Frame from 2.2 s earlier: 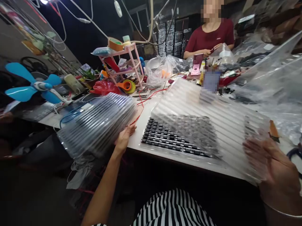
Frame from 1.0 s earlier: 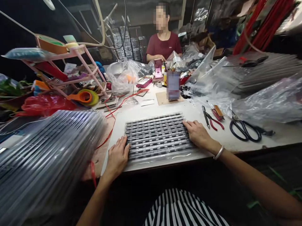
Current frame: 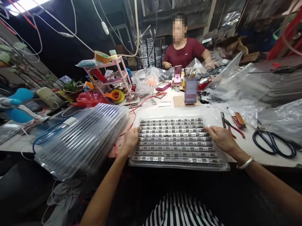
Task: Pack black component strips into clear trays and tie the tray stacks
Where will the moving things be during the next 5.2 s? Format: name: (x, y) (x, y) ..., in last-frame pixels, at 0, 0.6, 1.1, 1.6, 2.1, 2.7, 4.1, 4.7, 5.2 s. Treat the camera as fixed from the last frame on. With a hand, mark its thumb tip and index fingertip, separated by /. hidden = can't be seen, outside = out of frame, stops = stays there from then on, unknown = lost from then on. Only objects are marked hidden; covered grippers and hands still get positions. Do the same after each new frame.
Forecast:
clear ribbed plastic tray: (176, 143) (171, 138) stops
clear ribbed plastic tray: (176, 140) (171, 135) (170, 135) (170, 137) (176, 134) (224, 110) (217, 101) (201, 119) (175, 133)
left hand: (139, 126)/(140, 134) (142, 136)/(142, 130) (139, 137)/(139, 131) (137, 139)/(140, 134) (134, 137)/(139, 133) (140, 140)/(139, 133) (145, 135)/(142, 130) (137, 133)/(138, 129) (136, 137)/(136, 131)
right hand: (204, 125)/(208, 135) (196, 135)/(198, 124) (181, 150)/(174, 137) (198, 131)/(201, 126) (208, 127)/(210, 116) (248, 135)/(237, 130) (250, 132)/(242, 129) (232, 132)/(229, 128) (198, 124)/(199, 119)

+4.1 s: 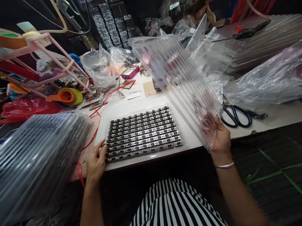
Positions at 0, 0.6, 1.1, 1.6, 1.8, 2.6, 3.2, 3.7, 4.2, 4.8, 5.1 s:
clear ribbed plastic tray: (143, 134) (143, 134) (143, 134) (143, 134) (143, 134) (148, 149) (149, 138) (145, 137) (138, 132) (34, 142) (33, 141)
clear ribbed plastic tray: (182, 85) (169, 110) (141, 135) (138, 135) (138, 134) (146, 148) (148, 143) (143, 141) stops
set of black component strips: (143, 132) (143, 132) (143, 132) (143, 132) (143, 132) (148, 147) (148, 139) (144, 138) stops
left hand: (106, 146)/(105, 140) (92, 149)/(98, 140) (92, 155)/(96, 143) (100, 148)/(104, 139) (102, 148)/(105, 138) (87, 165)/(91, 154) (108, 136)/(108, 144) (107, 152)/(106, 144) (90, 155)/(86, 144) (49, 166)/(32, 155) (92, 167)/(96, 157)
right hand: (215, 116)/(207, 113) (198, 120)/(196, 115) (163, 119)/(166, 110) (172, 123)/(166, 116) (172, 124)/(166, 116) (190, 134)/(183, 126) (169, 117)/(179, 124) (175, 137)/(172, 126) (176, 137)/(172, 123) (178, 130)/(176, 122) (176, 132)/(173, 123)

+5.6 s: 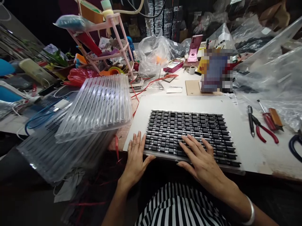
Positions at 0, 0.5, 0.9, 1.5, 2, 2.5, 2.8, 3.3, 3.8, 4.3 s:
clear ribbed plastic tray: (190, 138) (190, 138) (190, 138) (193, 135) (194, 137) (195, 137) (193, 137) (190, 134) (194, 129) (194, 128)
set of black component strips: (190, 135) (190, 135) (190, 135) (192, 133) (193, 134) (194, 134) (192, 134) (189, 132) (193, 128) (193, 127)
left hand: (153, 154)/(145, 135) (152, 155)/(145, 136) (157, 153)/(147, 133) (159, 152)/(154, 134) (172, 169)/(170, 147) (163, 160)/(156, 140) (156, 153)/(151, 136) (155, 122)/(149, 115) (143, 117)/(146, 112) (143, 117)/(144, 111)
right hand: (179, 160)/(179, 142) (177, 130)/(175, 115) (253, 149)/(247, 140) (233, 163)/(241, 138) (234, 165)/(239, 139) (233, 165)/(239, 141) (240, 157)/(241, 136) (238, 131)/(231, 120) (256, 127)/(244, 117) (258, 127)/(245, 116)

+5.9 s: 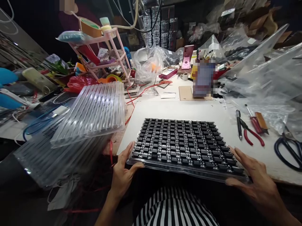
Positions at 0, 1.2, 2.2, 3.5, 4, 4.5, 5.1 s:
clear ribbed plastic tray: (94, 112) (94, 112) (94, 112) (176, 133) (177, 135) (178, 135) (187, 132)
clear ribbed plastic tray: (183, 146) (181, 140) (179, 139) (181, 134) stops
set of black component strips: (183, 143) (181, 137) (179, 136) (181, 131) stops
left hand: (142, 162)/(131, 142) (151, 167)/(149, 148) (149, 154)/(143, 138) (135, 134)/(136, 131) (142, 130)/(141, 123) (148, 123)/(146, 117) outside/(284, 224)
right hand: (227, 176)/(236, 151) (217, 169)/(222, 143) (218, 162)/(227, 140) (229, 141)/(221, 128) (227, 135)/(222, 128) (217, 125)/(210, 121) outside

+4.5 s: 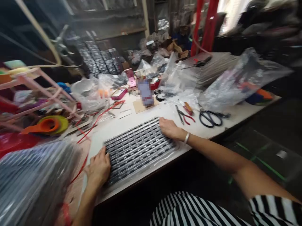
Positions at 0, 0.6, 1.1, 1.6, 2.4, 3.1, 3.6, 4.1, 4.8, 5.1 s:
clear ribbed plastic tray: (139, 148) (144, 142) stops
green tie strap: (256, 157) (256, 157) (276, 160) (259, 162) (251, 162) (261, 162) (268, 156) (267, 158) (248, 159) (250, 159)
left hand: (107, 153)/(105, 148) (212, 174)/(214, 169) (242, 179)/(248, 169) (240, 179)/(246, 167) (239, 178)/(244, 167) (258, 211)/(264, 215) (270, 209)/(275, 211) (252, 166)/(257, 154) (274, 168)/(276, 166) (264, 172)/(269, 176)
right hand: (163, 124)/(159, 123) (261, 190)/(253, 183) (279, 176)/(270, 183) (277, 180)/(266, 174) (243, 176)/(245, 187) (270, 159)/(269, 154) (262, 154)/(263, 148) (271, 172)/(256, 166) (268, 153)/(259, 145) (279, 141)/(276, 139)

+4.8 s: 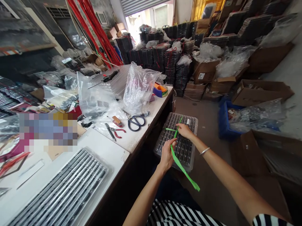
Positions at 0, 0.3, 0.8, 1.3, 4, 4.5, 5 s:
clear ribbed plastic tray: (59, 191) (59, 191) (59, 191) (59, 191) outside outside (153, 182)
clear ribbed plastic tray: (60, 194) (60, 194) (60, 194) (60, 194) outside outside (153, 185)
set of black component strips: (59, 191) (59, 191) (59, 191) (59, 191) outside outside (152, 183)
green tie strap: (174, 139) (176, 138) (176, 138) (175, 132) hidden hidden (174, 116)
left hand: (175, 143)/(178, 140) (174, 149)/(179, 149) (171, 148)/(178, 148) (172, 141)/(169, 132) unknown
right hand: (179, 129)/(175, 126) (182, 117)/(180, 117) (180, 119)/(182, 121) (185, 136)/(185, 139) (73, 173)/(90, 164) (141, 184)/(144, 162) (180, 139)/(174, 140)

